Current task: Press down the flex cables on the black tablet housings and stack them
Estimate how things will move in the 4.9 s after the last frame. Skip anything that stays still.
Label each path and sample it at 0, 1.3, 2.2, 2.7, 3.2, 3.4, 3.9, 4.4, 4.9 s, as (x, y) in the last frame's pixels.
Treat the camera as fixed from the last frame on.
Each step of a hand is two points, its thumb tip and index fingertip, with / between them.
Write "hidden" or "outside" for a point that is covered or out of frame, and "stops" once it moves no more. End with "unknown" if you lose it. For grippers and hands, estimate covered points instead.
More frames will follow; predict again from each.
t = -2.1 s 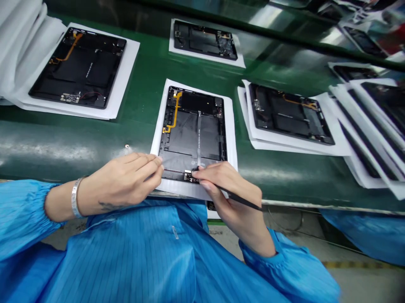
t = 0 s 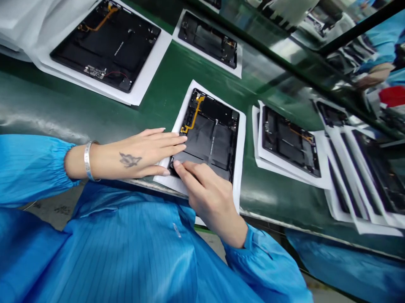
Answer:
black tweezers: hidden (304, 162) (245, 157) (349, 170) (359, 272) (293, 229) (238, 188) (183, 198) (188, 198)
black tablet housing on white sheet: (208, 137) hidden (117, 34) stops
black tablet housing on white sheet: (208, 40) (208, 40) (215, 1) (289, 9) (233, 158) (233, 158) (229, 148) (223, 149) (225, 150)
right hand: (189, 176)/(175, 165) (290, 161)/(296, 149) (257, 159)/(246, 151) (310, 156)/(336, 131) (312, 236)/(274, 207) (262, 204)/(250, 192) (222, 175)/(206, 168) (183, 172)/(177, 178) (183, 173)/(178, 176)

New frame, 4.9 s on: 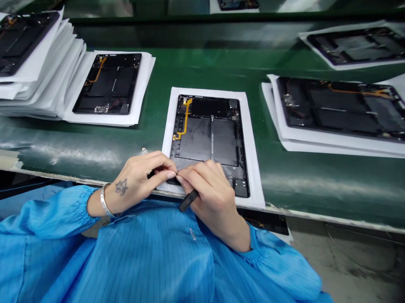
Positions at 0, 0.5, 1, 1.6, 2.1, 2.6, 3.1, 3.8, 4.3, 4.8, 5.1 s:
black tweezers: (189, 199) (183, 208) (182, 209) (195, 178) hidden hidden hidden (234, 199) (201, 220) (211, 184) (206, 186)
black tablet housing on white sheet: (209, 145) (209, 144) (207, 145) (197, 141) (191, 140) (192, 135) (191, 138) (192, 144) (197, 143) stops
left hand: (173, 170)/(173, 175) (166, 174)/(166, 176) (157, 184)/(168, 175) (167, 181)/(177, 161) (167, 180)/(176, 162) (168, 181)/(177, 163) (169, 181)/(177, 163) (148, 178)/(165, 170) (153, 181)/(170, 176) (166, 182)/(177, 175) (168, 183)/(174, 177)
right hand: (180, 176)/(176, 179) (186, 184)/(169, 177) (173, 194)/(170, 176) (189, 178)/(172, 169) (185, 180)/(172, 171) (175, 184)/(175, 181) (171, 186)/(177, 186) (214, 189)/(193, 168) (188, 200)/(178, 188) (191, 180)/(180, 180) (183, 180)/(175, 181)

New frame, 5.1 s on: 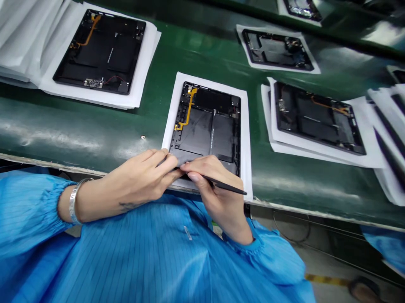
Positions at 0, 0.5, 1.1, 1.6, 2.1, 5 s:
black tweezers: (214, 181) (211, 184) (237, 196) (257, 208) (236, 216) (222, 142)
black tablet housing on white sheet: (208, 133) (209, 134) (210, 136) (224, 136) (209, 130) hidden
black tablet housing on white sheet: (277, 50) (277, 50) (277, 50) (277, 50) (277, 50) (220, 15)
left hand: (168, 175)/(174, 169) (159, 173)/(169, 167) (170, 173)/(178, 168) (158, 152)/(159, 151) (187, 177)/(164, 169) outside
right hand: (189, 173)/(180, 174) (188, 177)/(182, 179) (209, 185)/(203, 184) (223, 186)/(224, 185) (222, 192)/(216, 186) (213, 144)/(206, 143)

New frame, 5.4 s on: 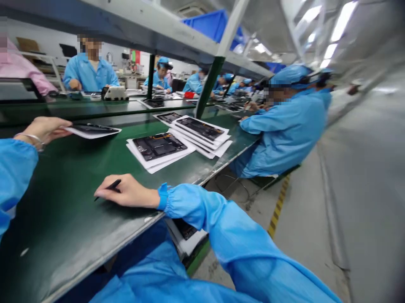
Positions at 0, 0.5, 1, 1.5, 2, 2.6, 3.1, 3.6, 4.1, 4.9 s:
black tweezers: (109, 189) (129, 234) (121, 213) (88, 243) (90, 237) (83, 258) (77, 264) (93, 213) hidden hidden
black tablet housing on white sheet: (92, 130) (105, 191) (106, 193) (111, 191) (111, 191) (111, 191) (110, 192) (108, 192) (114, 187) (115, 188)
left hand: (76, 128)/(73, 126) (96, 250)/(103, 220) (64, 234)/(70, 231) (70, 231)/(67, 235) (66, 236)/(68, 236) (58, 241)/(63, 245) (45, 254)/(61, 239) (61, 252)/(71, 226) (69, 249)/(77, 220) (72, 248)/(78, 223)
right hand: (98, 198)/(98, 199) (118, 244)/(100, 246) (108, 211)/(88, 218) (88, 229)/(73, 238) (79, 230)/(76, 240) (88, 234)/(69, 240) (84, 238)/(68, 242) (88, 219)/(75, 208) (96, 232)/(76, 236) (80, 249)/(89, 245)

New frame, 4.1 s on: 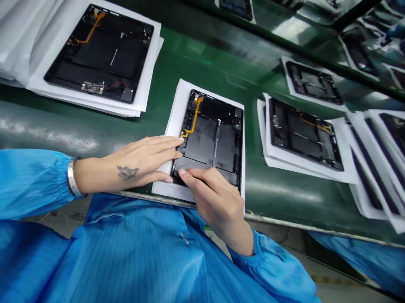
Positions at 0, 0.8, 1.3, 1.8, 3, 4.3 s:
black tweezers: hidden hidden hidden (269, 223) (242, 216) (242, 211)
left hand: (168, 178)/(181, 156) (169, 178)/(179, 158) (170, 176)/(177, 158) (155, 172)/(172, 166) (176, 182)/(190, 174) (185, 184)/(187, 177)
right hand: (192, 182)/(179, 173) (180, 189)/(182, 187) (178, 186)/(180, 186) (252, 211)/(223, 184) (214, 198)/(212, 191) (217, 195)/(207, 193)

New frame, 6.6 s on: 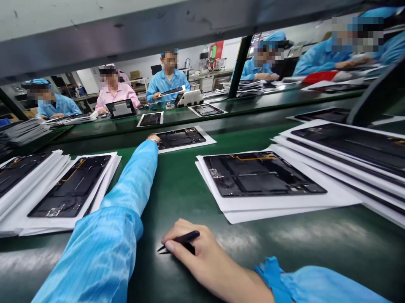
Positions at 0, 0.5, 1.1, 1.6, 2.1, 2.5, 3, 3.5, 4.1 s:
black tweezers: (180, 241) (175, 232) (156, 275) outside outside outside outside outside outside
black tablet housing on white sheet: (181, 138) (180, 139) (108, 288) (113, 261) (117, 258) (123, 259) (130, 257) (128, 259) (110, 268)
left hand: (164, 137)/(159, 136) (165, 129)/(164, 131) outside/(159, 302) (118, 281)/(123, 282) (110, 292)/(114, 290) (117, 287)/(116, 290) (114, 292)/(113, 296) outside/(115, 287) outside/(123, 273)
right hand: (166, 240)/(165, 251) (163, 230)/(159, 235) unknown

